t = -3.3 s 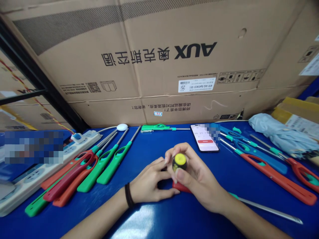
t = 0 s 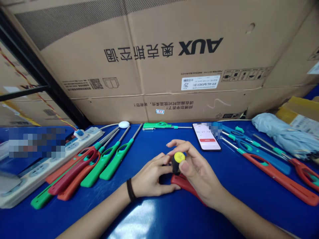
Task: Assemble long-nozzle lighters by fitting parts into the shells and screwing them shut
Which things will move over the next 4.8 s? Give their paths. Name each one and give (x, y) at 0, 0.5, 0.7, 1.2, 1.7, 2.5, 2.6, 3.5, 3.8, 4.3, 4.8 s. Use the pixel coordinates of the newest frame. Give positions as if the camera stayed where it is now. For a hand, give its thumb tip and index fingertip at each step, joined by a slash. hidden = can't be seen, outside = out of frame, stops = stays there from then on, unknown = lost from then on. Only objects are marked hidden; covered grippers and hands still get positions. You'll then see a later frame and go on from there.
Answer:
black and yellow screwdriver: (177, 164) (191, 168) (289, 163) (235, 134) (188, 175) (189, 176) (189, 175) (203, 158) (200, 168) (197, 180) (201, 160)
dark red long-nozzle lighter: (203, 195) (205, 191) (185, 208) (109, 180) (132, 154) stops
green shell cover half: (158, 125) (158, 125) (158, 125) (158, 125) (160, 124) (169, 161) (169, 174) (178, 167) (168, 152) stops
green shell base half: (158, 126) (158, 126) (158, 126) (158, 126) (160, 127) (166, 164) (165, 178) (169, 185) (169, 185) (172, 176) (180, 171)
metal nozzle with wired igniter: (181, 127) (181, 127) (181, 127) (181, 127) (186, 127) (190, 146) (193, 156) (208, 184) stops
left hand: (179, 188)/(180, 175) (180, 196)/(174, 181) (157, 216)/(153, 202) (115, 191)/(104, 192) (158, 130)/(151, 126) (156, 170)/(157, 161) (158, 182)/(159, 171) (172, 170)/(167, 164) (165, 155)/(162, 151) (174, 182)/(174, 176) (173, 175)/(174, 175)
right hand: (180, 162)/(171, 157) (184, 159)/(205, 163) unknown

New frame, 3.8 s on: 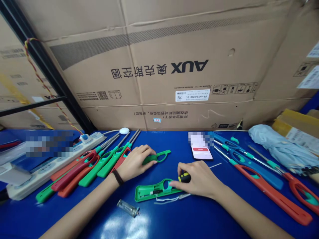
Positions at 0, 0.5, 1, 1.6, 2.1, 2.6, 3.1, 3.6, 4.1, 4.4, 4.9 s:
black and yellow screwdriver: (189, 177) (185, 188) (190, 168) (184, 184) (183, 194) (186, 194) (184, 197) (183, 197) (183, 197) (182, 192) (186, 178)
green shell base half: (157, 191) (161, 182) (169, 177) (165, 177) (165, 181) stops
clear gas tank: (128, 208) (128, 208) (128, 208) (128, 208) (131, 207) (137, 190) (135, 189) (135, 189) (135, 189) (135, 196) (157, 162)
metal nozzle with wired igniter: (191, 193) (191, 193) (191, 193) (191, 193) (199, 198) (201, 203) stops
left hand: (157, 161)/(155, 158) (161, 188)/(163, 182) (162, 181)/(163, 181) (162, 180)/(162, 177) (142, 210)/(142, 198) (135, 194)/(135, 190) (156, 183)/(158, 184) (158, 173)/(157, 177) (149, 169)/(147, 171) (131, 199)/(131, 196) (155, 167)/(156, 166)
right hand: (172, 183)/(181, 177) (173, 195)/(173, 189) (181, 167)/(180, 165) (169, 192)/(172, 181) (175, 204)/(170, 195) (172, 206)/(173, 196) (172, 205)/(174, 199) (173, 203)/(173, 199) (170, 209)/(173, 200) (169, 198)/(172, 194) (175, 177)/(174, 177)

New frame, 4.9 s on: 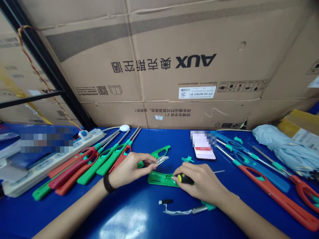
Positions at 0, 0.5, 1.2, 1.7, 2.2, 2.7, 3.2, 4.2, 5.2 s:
black and yellow screwdriver: (188, 179) (187, 181) (185, 210) (186, 208) (183, 207) (188, 194) (189, 180) (184, 193) (190, 178)
clear gas tank: (159, 161) (161, 170) (158, 165) (158, 165) (159, 166) (158, 164) (156, 169) (156, 170) (162, 179)
metal nozzle with wired igniter: (207, 206) (207, 206) (205, 206) (207, 203) (209, 205) (203, 203) (201, 202) (208, 200) (202, 198)
left hand: (156, 167)/(158, 165) (157, 171)/(163, 167) (154, 168)/(160, 163) (155, 167)/(162, 160) (156, 169)/(163, 163) (153, 167)/(158, 163) (155, 170)/(160, 168) (156, 171)/(160, 169) (159, 181)/(166, 177)
right hand: (177, 178)/(176, 177) (179, 180)/(174, 180) (175, 215)/(174, 211) (179, 209)/(175, 209) (179, 214)/(175, 208) (182, 203)/(176, 198) (173, 185)/(177, 185) (174, 195)/(174, 198) (175, 183)/(175, 186)

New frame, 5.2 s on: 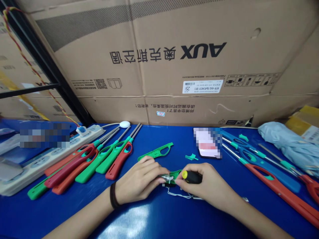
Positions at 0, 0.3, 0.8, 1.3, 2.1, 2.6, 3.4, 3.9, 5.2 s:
black and yellow screwdriver: (195, 177) (195, 177) (195, 177) (194, 179) (194, 179) (194, 180) (193, 177) (193, 177) (188, 182)
right hand: (179, 182)/(179, 185) (178, 182)/(180, 186) (179, 183)/(180, 185) (178, 183)/(180, 187) (177, 180)/(179, 186) (177, 179)/(179, 186) (181, 176)/(179, 176) (181, 176)/(179, 177) (181, 184)/(174, 181)

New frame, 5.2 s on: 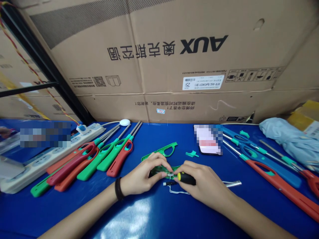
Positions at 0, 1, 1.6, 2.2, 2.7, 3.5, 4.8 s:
black and yellow screwdriver: (189, 179) (191, 175) (193, 175) stops
clear gas tank: (165, 174) (165, 169) (166, 168) (166, 169) (165, 169) (162, 165) (164, 170)
left hand: (168, 173)/(172, 173) (166, 170)/(172, 168) (164, 168)/(173, 164) (166, 170)/(171, 167) (164, 169)/(170, 172) (161, 167)/(168, 163) (158, 174)/(169, 172)
right hand: (182, 180)/(174, 177) (185, 175)/(180, 175) (189, 178)/(181, 178) (189, 179)/(182, 178) (189, 178)/(180, 177) stops

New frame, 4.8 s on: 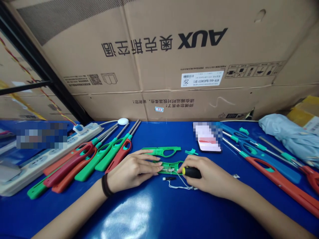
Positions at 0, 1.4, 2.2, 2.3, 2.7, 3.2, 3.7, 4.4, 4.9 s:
black and yellow screwdriver: (194, 173) (193, 178) (186, 190) (188, 189) (192, 173) (191, 172) (191, 172) (189, 173) (204, 155)
green shell base half: (169, 168) (167, 179) (165, 178) (166, 178) (166, 179) (166, 178) (166, 177) (166, 177) (169, 175)
clear gas tank: (162, 169) (162, 181) (161, 180) (162, 181) (161, 181) (162, 180) stops
left hand: (157, 174)/(168, 171) (160, 181)/(158, 179) (159, 179)/(161, 175) (159, 179)/(161, 175) (159, 179)/(161, 175) (164, 189)/(172, 172) (164, 184)/(172, 175) (164, 182)/(172, 175) (161, 180)/(168, 177)
right hand: (188, 177)/(179, 175) (182, 184)/(179, 184) (179, 193)/(174, 193) (179, 192)/(174, 192) (181, 176)/(179, 176) (183, 174)/(179, 175) (182, 173)/(178, 174) (184, 175)/(181, 176) (193, 156)/(192, 148)

